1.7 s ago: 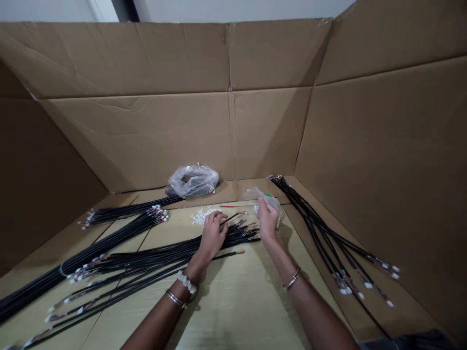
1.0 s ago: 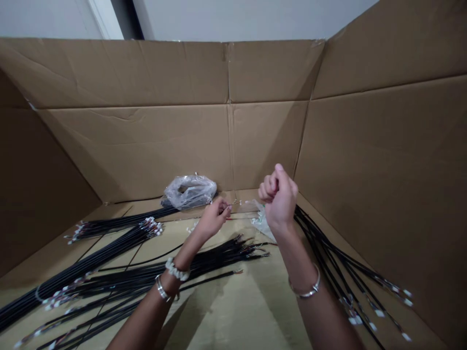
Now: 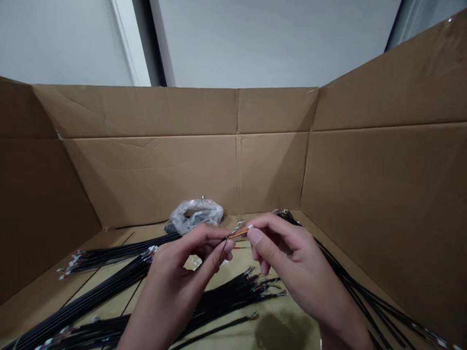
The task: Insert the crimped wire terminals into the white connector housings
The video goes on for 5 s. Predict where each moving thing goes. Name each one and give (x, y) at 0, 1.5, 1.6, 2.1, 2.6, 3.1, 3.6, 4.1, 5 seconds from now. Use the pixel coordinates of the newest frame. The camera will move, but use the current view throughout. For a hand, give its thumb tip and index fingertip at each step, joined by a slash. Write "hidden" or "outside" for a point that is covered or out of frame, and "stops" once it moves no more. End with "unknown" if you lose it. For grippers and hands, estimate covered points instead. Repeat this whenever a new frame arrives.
black cable with colored wires and white connector: (229, 236) (231, 243) (231, 244) (226, 249) (218, 247) (215, 254) (212, 245) (211, 242) (210, 219)
left hand: (230, 245)/(239, 246) (222, 247)/(231, 250) (224, 248)/(232, 253) (229, 253)/(232, 250) (231, 243)/(231, 246) (235, 253)/(233, 258) (229, 240)/(228, 249) (225, 240)/(229, 243) (214, 219)/(213, 220)
right hand: (244, 228)/(237, 245) (242, 231)/(239, 238) (240, 230)/(236, 233) (240, 231)/(237, 237) (237, 236)/(240, 252) (238, 247)/(234, 259) (242, 242)/(229, 244) (233, 238)/(233, 255) (224, 227)/(223, 240)

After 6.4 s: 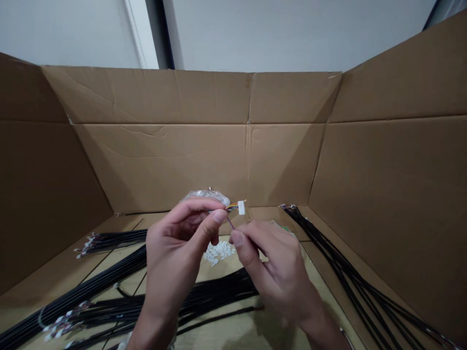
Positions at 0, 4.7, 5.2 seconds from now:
black cable with colored wires and white connector: (225, 210) (241, 209) (241, 210)
left hand: (224, 207)/(226, 211) (238, 211)/(242, 211) (235, 211)/(241, 211)

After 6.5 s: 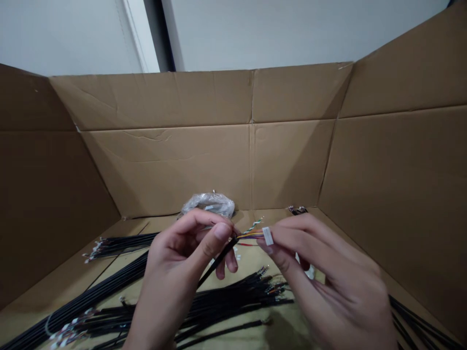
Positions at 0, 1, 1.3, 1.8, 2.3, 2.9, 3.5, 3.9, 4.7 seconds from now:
black cable with colored wires and white connector: (235, 240) (240, 243) (249, 237) (235, 230) (233, 223) (246, 231) (255, 241) (256, 244) (255, 249)
left hand: (233, 220)/(236, 236) (226, 245)/(206, 208) (237, 245)/(251, 233) (228, 233)/(240, 223) (229, 228)/(237, 221) (237, 232)/(250, 232) (246, 237)/(260, 241) (252, 244)/(261, 251) (255, 243)/(265, 260)
right hand: (272, 237)/(259, 256) (274, 231)/(267, 246) (278, 229)/(270, 243) (287, 273)/(248, 252) (268, 235)/(258, 246) (281, 224)/(278, 241) (298, 237)/(277, 252) (300, 252)/(277, 253) (280, 235)/(279, 251)

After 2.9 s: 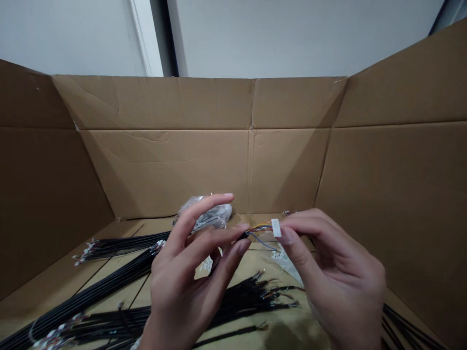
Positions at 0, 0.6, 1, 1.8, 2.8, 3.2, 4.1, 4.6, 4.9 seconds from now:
black cable with colored wires and white connector: (246, 233) (255, 242) (255, 246) (255, 250) (235, 226) (232, 223) (235, 225) (238, 226) (238, 227)
left hand: (238, 234)/(250, 234) (246, 239)/(259, 243) (252, 246)/(260, 253) (254, 245)/(264, 261) (234, 225)/(242, 236) (230, 223)/(239, 233) (235, 227)/(242, 233) (236, 226)/(243, 230) (235, 228)/(242, 234)
right hand: (279, 227)/(277, 242) (295, 239)/(276, 253) (297, 253)/(276, 254) (279, 237)/(278, 253) (242, 224)/(247, 235) (243, 226)/(245, 230) (243, 223)/(239, 225) (242, 226)/(245, 239) (239, 230)/(239, 240)

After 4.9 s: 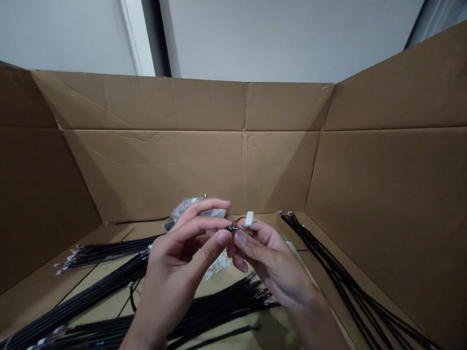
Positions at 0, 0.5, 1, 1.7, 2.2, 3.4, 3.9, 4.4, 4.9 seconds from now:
black cable with colored wires and white connector: (231, 228) (232, 230) (232, 229) (232, 231) (235, 231) (235, 232) (226, 241) (221, 249) (220, 249)
left hand: (228, 230)/(234, 236) (233, 229)/(243, 232) (235, 231)/(241, 231) (233, 228)/(239, 234) (239, 234)/(243, 240) (235, 230)/(236, 217) (233, 237)/(246, 233) (238, 245)/(247, 257) (234, 236)/(242, 255)
right hand: (231, 232)/(232, 241) (232, 232)/(233, 240) (251, 236)/(247, 248) (226, 242)/(225, 252) (245, 237)/(245, 246) (259, 221)/(257, 230) (260, 233)/(252, 242) (246, 244)/(246, 256) (243, 243)/(247, 256)

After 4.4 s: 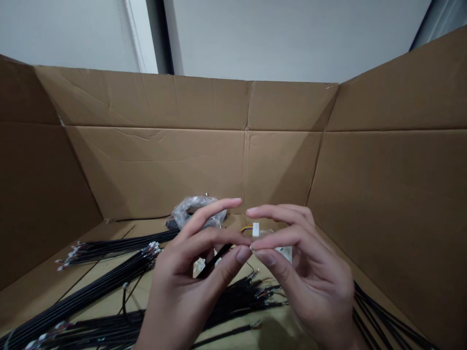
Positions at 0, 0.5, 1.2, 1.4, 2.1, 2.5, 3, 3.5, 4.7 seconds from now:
black cable with colored wires and white connector: (226, 248) (226, 248) (228, 254) (229, 252) (219, 255) (229, 242) (227, 235) (227, 237) (225, 243)
left hand: (243, 244)/(252, 256) (239, 235)/(248, 254) (245, 249)/(253, 261) (245, 247)/(252, 258) (239, 242)/(249, 253) (232, 244)/(247, 258) (230, 238)/(242, 249) (241, 238)/(249, 253) (245, 241)/(241, 259)
right hand: (251, 244)/(253, 255) (249, 242)/(254, 255) (259, 229)/(263, 244) (261, 231)/(261, 245) (255, 239)/(258, 248) (255, 238)/(256, 248) (246, 236)/(249, 242) (245, 236)/(243, 245) (239, 238)/(237, 241)

